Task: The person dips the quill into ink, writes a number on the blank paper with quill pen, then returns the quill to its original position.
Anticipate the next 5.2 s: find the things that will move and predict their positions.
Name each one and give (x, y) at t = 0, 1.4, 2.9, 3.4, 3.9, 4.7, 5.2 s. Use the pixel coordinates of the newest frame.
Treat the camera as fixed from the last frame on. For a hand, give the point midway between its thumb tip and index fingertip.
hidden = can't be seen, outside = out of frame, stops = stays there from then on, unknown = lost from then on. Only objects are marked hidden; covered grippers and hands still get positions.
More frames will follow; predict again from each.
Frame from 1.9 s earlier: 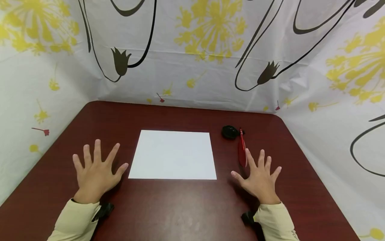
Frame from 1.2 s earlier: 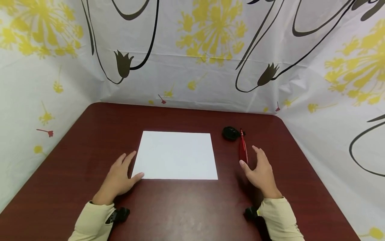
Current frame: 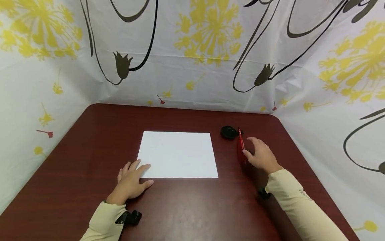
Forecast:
red feather quill pen: (241, 145) (241, 145) (240, 148) (239, 149) (239, 148) (239, 144) (242, 136)
right hand: (250, 145) (248, 139) (242, 140) (244, 141) (245, 139) (244, 137) (243, 135)

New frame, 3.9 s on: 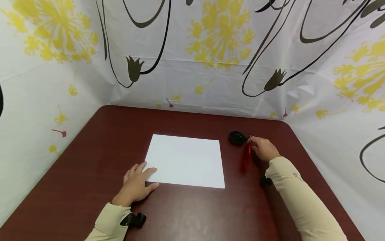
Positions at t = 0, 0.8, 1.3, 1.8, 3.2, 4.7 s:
red feather quill pen: (247, 153) (247, 149) (251, 142) (255, 137) (266, 135) (260, 134)
right hand: (253, 144) (252, 142) (252, 141) (250, 137) (254, 133) (248, 134)

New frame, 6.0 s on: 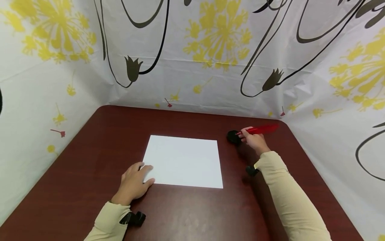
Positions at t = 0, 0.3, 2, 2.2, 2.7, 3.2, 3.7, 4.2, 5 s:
red feather quill pen: (257, 131) (255, 130) (230, 130) (227, 130) (219, 131) (212, 132) (206, 134) (202, 134) (198, 131)
right hand: (245, 130) (241, 130) (217, 130) (214, 131) (208, 132) (202, 134) (196, 135) (192, 136) (189, 134)

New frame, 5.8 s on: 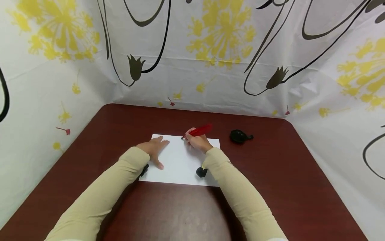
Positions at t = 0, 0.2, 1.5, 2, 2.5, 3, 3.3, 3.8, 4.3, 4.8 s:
right hand: (189, 134) (189, 135) (188, 137) (188, 138) (188, 139) stops

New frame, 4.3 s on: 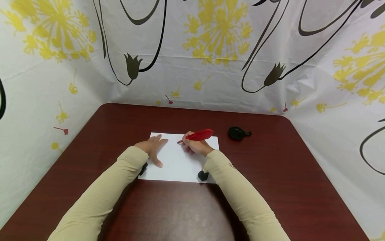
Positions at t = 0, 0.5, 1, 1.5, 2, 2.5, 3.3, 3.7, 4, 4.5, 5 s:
red feather quill pen: (196, 137) (196, 137) (196, 138) (196, 139) (197, 140) (196, 142) (197, 144) (197, 145) (197, 146) (198, 148) (199, 150)
right hand: (186, 140) (186, 140) (186, 142) (185, 144) (186, 147) (185, 148) (185, 151) (185, 152) (185, 153) (185, 156) (186, 158)

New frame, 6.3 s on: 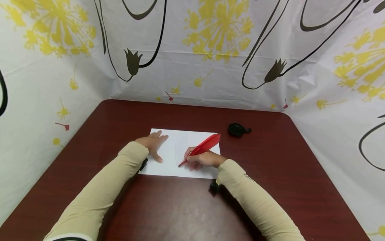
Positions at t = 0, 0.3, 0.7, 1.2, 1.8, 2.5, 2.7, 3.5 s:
red feather quill pen: (201, 149) (201, 149) (202, 148) (203, 149) (206, 147) (209, 146) stops
right hand: (188, 159) (189, 160) (190, 160) (193, 161) (196, 160) (200, 159) (201, 158) (201, 156)

